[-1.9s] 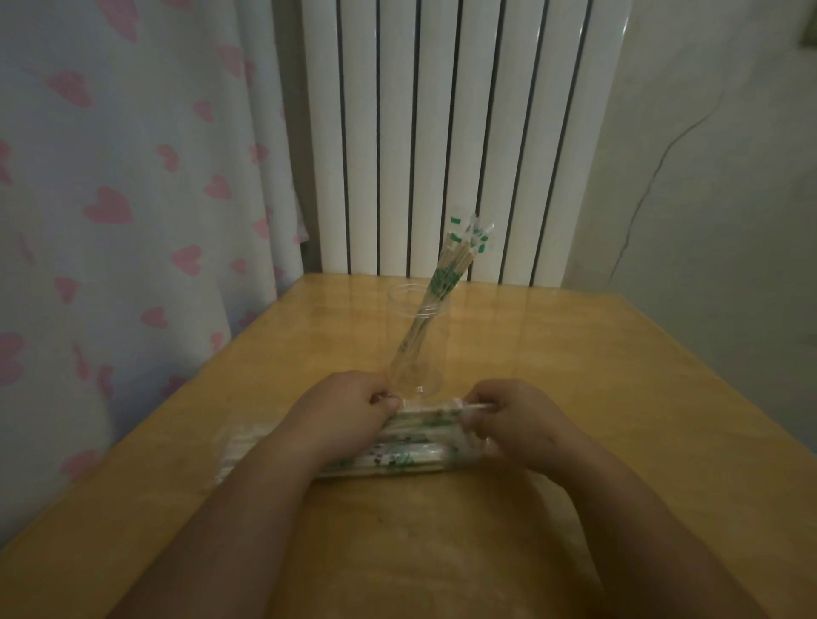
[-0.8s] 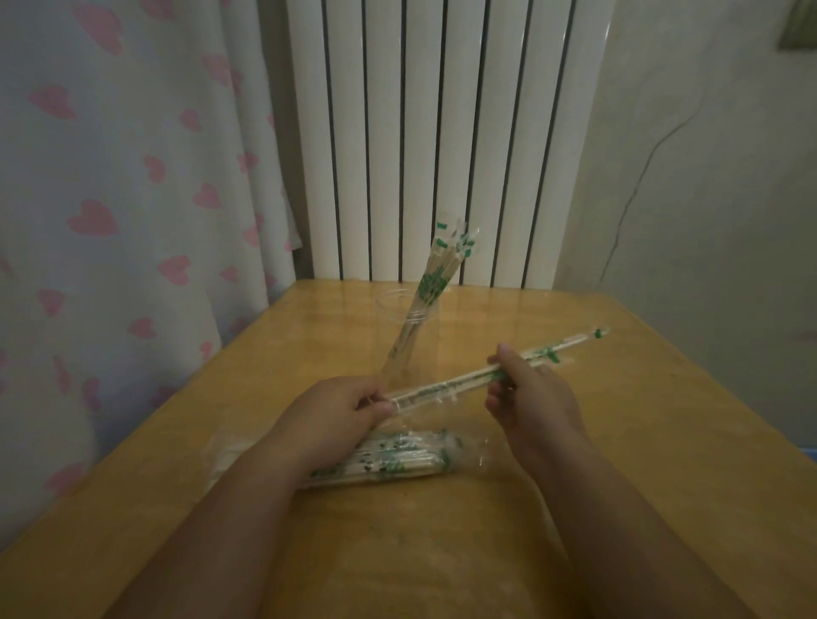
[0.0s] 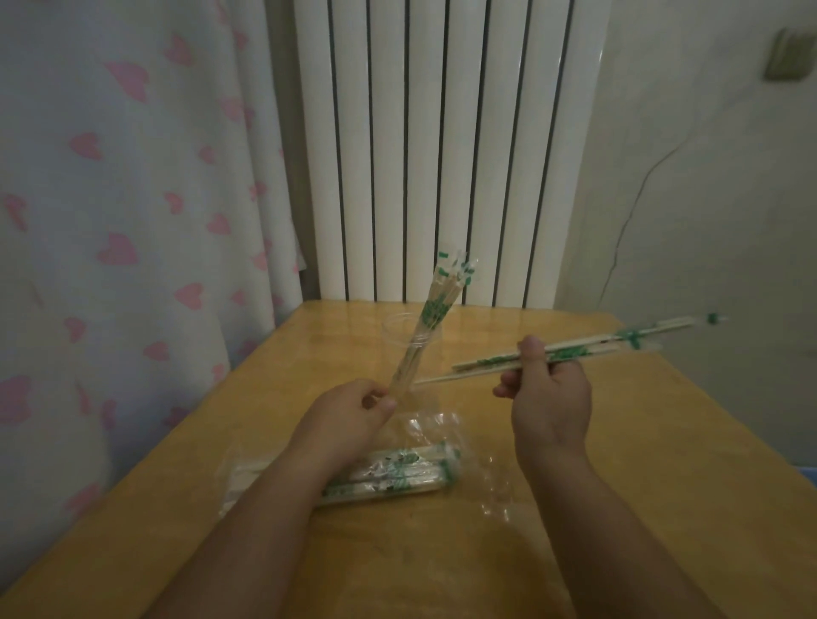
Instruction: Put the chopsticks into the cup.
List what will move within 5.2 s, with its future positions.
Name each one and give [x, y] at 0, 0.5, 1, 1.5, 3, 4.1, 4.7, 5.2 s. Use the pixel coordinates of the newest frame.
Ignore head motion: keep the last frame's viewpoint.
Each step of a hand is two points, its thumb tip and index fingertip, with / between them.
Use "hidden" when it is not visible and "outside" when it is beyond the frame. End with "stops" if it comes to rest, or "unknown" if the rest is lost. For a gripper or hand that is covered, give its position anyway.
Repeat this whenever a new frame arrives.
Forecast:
bunch of wrapped chopsticks: [562, 352] [524, 282] [423, 315] [417, 327] hidden hidden hidden hidden
bunch of wrapped chopsticks: hidden hidden hidden hidden hidden [404, 434] [436, 408] [471, 399]
left hand: [394, 395]/[389, 388] [429, 366]/[370, 310] [438, 364]/[385, 314] [405, 380]/[373, 342] [382, 431]/[382, 435] [394, 432]/[385, 430] [385, 429]/[378, 435] [383, 436]/[369, 446]
right hand: [534, 335]/[517, 355] [473, 275]/[466, 275] [427, 268]/[443, 268] [458, 376]/[460, 372] [420, 479]/[433, 465] [458, 427]/[452, 431] [458, 389]/[458, 391] [453, 384]/[446, 400]

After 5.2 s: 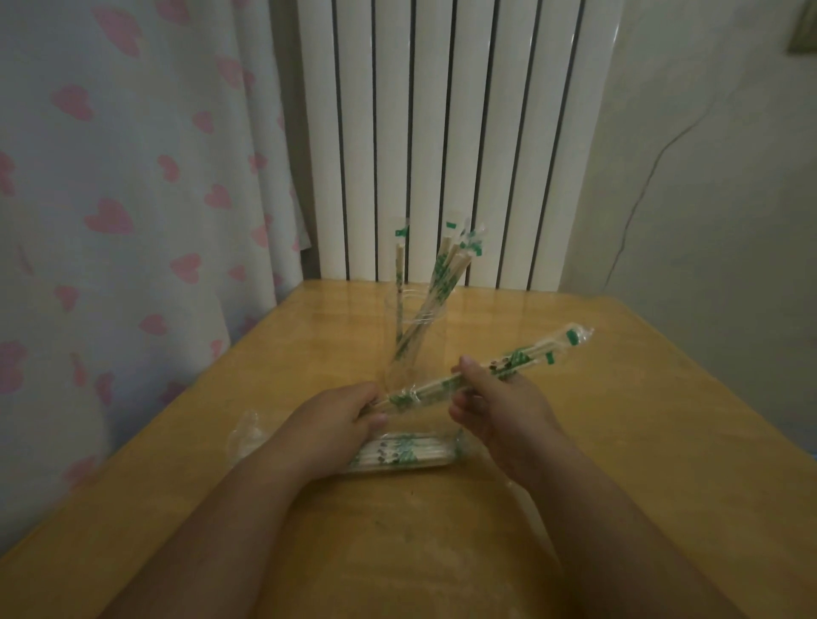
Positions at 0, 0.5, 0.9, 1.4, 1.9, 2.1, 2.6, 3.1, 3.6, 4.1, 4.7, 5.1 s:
bunch of wrapped chopsticks: [477, 375] [604, 340] [552, 335] [548, 247] [449, 250] [440, 275] [418, 281] [419, 288] hidden hidden hidden hidden
left hand: [386, 413]/[371, 422] [383, 408]/[383, 416] [407, 389]/[390, 364] [443, 341]/[379, 292] [445, 345]/[396, 311] [446, 347]/[397, 315] [453, 346]/[410, 316] [419, 353]/[373, 315] [388, 426]/[374, 417] [379, 409]/[377, 417] [393, 448]/[391, 425] [396, 442]/[392, 415]
right hand: [459, 360]/[451, 376] [593, 314]/[561, 339] [535, 311]/[499, 355] [523, 226]/[497, 263] [420, 257]/[436, 265] [423, 247]/[431, 257] [419, 259]/[435, 254] [447, 299]/[453, 302] [480, 436]/[470, 437] [450, 442]/[439, 436] [431, 453]/[433, 444] [442, 431]/[455, 442]

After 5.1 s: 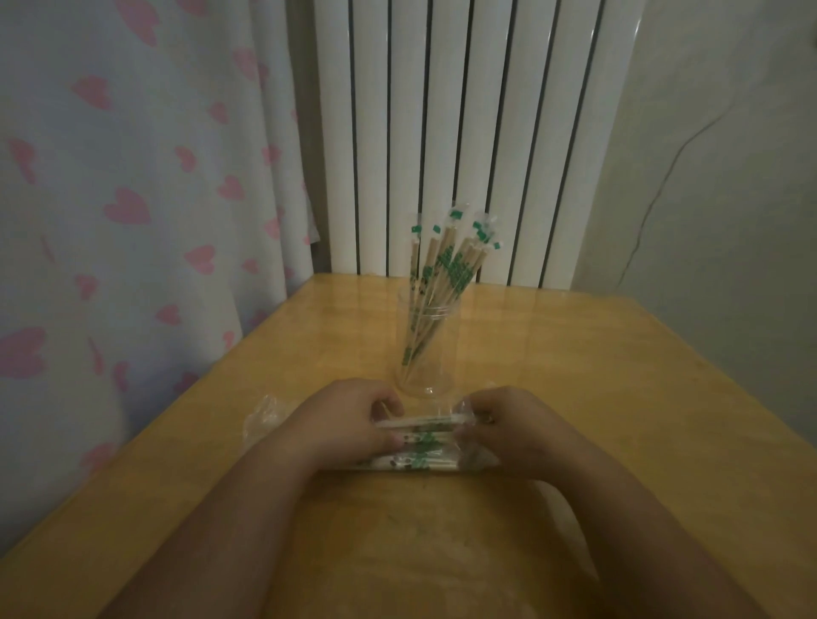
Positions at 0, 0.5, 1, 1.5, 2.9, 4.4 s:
bunch of wrapped chopsticks: [406, 422] [410, 426] [427, 399] [474, 381] [588, 314] [451, 273]
left hand: [407, 437]/[403, 410] [407, 442]/[406, 410] [401, 422]/[398, 415] [402, 411]/[392, 417] [432, 360]/[397, 300] [457, 327]/[420, 294]
right hand: [453, 426]/[466, 437] [450, 438]/[450, 433] [499, 371]/[498, 377] [489, 352]/[481, 362] [547, 291]/[526, 318] [436, 267]/[444, 264]

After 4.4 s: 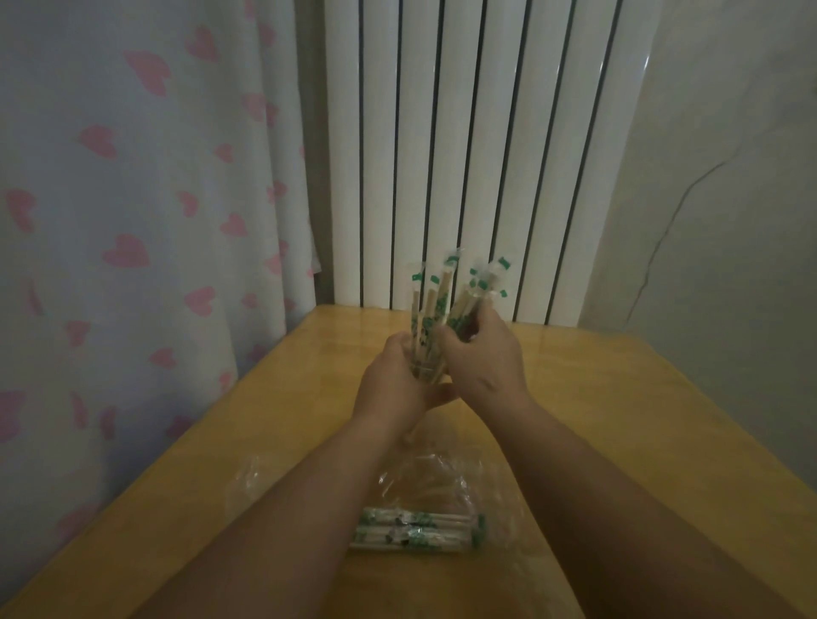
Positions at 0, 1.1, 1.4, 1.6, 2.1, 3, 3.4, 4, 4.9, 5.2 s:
clear plastic bag: [386, 504] [378, 513] [379, 513] [378, 513] [377, 521] [379, 517] [380, 519] [386, 511] [390, 496] [389, 497]
bunch of wrapped chopsticks: [457, 325] [461, 345] hidden hidden hidden hidden hidden hidden hidden hidden
bunch of wrapped chopsticks: hidden hidden hidden hidden hidden [407, 509] [411, 509] [448, 470] [586, 416] [616, 414]
left hand: [462, 382]/[425, 344] [411, 484]/[394, 454] [406, 479]/[393, 481] [405, 479]/[392, 479] [413, 495]/[395, 488] [407, 472]/[391, 484] [406, 472]/[392, 484] [412, 468]/[403, 481] [397, 462]/[394, 478] [392, 466]/[389, 483]
right hand: [442, 320]/[450, 316] [467, 498]/[475, 507] [465, 508]/[462, 496] [464, 518]/[464, 518] [453, 549]/[447, 521] [455, 523]/[446, 505] [452, 511]/[442, 487] [520, 450]/[519, 450] [556, 400]/[546, 422] [576, 390]/[562, 408]

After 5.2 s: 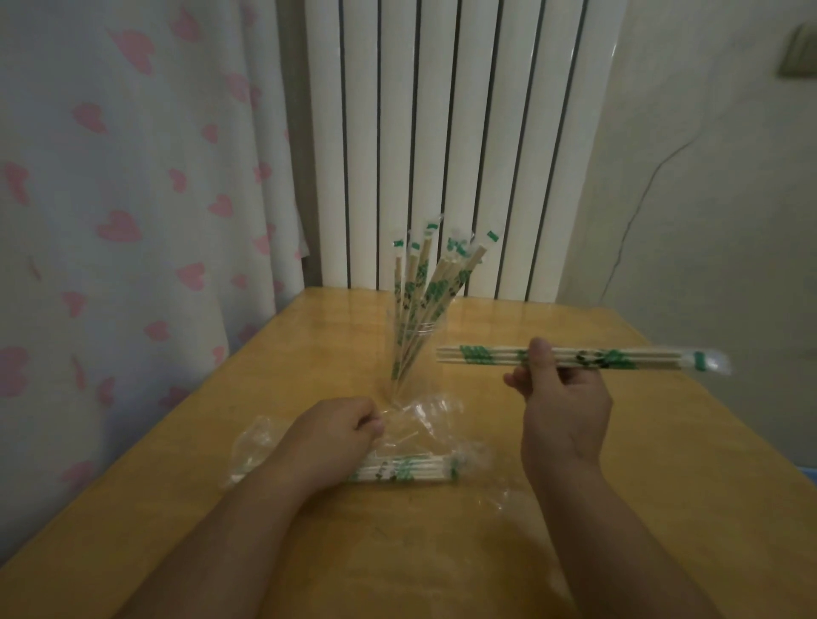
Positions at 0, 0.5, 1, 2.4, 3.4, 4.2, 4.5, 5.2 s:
clear plastic bag: [378, 449] [385, 465] [384, 463] [377, 466] [376, 477] [380, 488] [380, 475] [383, 466]
bunch of wrapped chopsticks: [574, 359] [511, 273] [437, 303] hidden hidden hidden hidden hidden
bunch of wrapped chopsticks: [370, 471] [370, 471] [370, 471] [370, 471] [392, 479] [394, 491] [402, 477] [408, 438]
left hand: [380, 418]/[377, 434] [392, 426]/[382, 443] [393, 427]/[378, 444] [394, 426]/[388, 437] [411, 448]/[407, 422] [415, 466]/[406, 442] [409, 459]/[402, 442] [402, 440]/[393, 437]
right hand: [540, 340]/[529, 356] [473, 273]/[471, 283] [443, 269]/[443, 275] [447, 475]/[433, 471] [453, 478]/[454, 478] [447, 506]/[468, 492] [446, 484]/[452, 477] [469, 439]/[467, 430]

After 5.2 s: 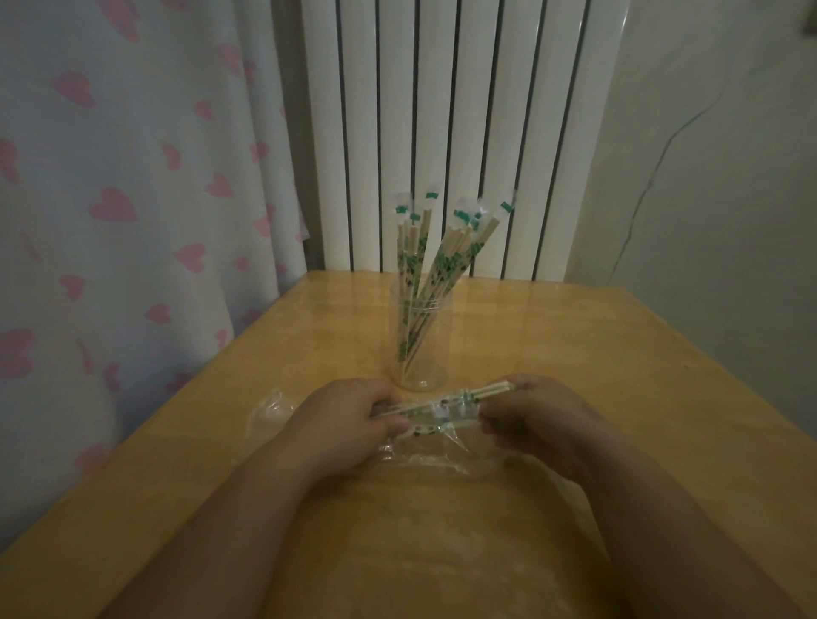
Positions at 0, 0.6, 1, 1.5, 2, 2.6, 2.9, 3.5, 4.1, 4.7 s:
clear plastic bag: [389, 444] [389, 441] [392, 446] [393, 441] [395, 441] [397, 438] [398, 437] [407, 432] [407, 439] [397, 438]
bunch of wrapped chopsticks: [415, 413] [414, 410] [430, 403] [420, 408] [461, 382] [490, 372] [510, 361] [618, 284] [485, 228] [436, 270]
left hand: [409, 418]/[400, 415] [409, 411]/[401, 412] [410, 429]/[409, 403] [409, 422]/[405, 400] [406, 410]/[395, 412] [403, 408]/[387, 412] [403, 401]/[391, 406] [405, 413]/[398, 408] [413, 421]/[406, 411] [412, 415]/[408, 404]
right hand: [477, 416]/[476, 407] [475, 389]/[483, 386] [509, 363]/[503, 366] [468, 389]/[467, 391] [476, 353]/[465, 368] [474, 353]/[470, 371] [491, 340]/[485, 358] [569, 268]/[552, 285] [458, 226]/[450, 257] [428, 235]/[446, 236]

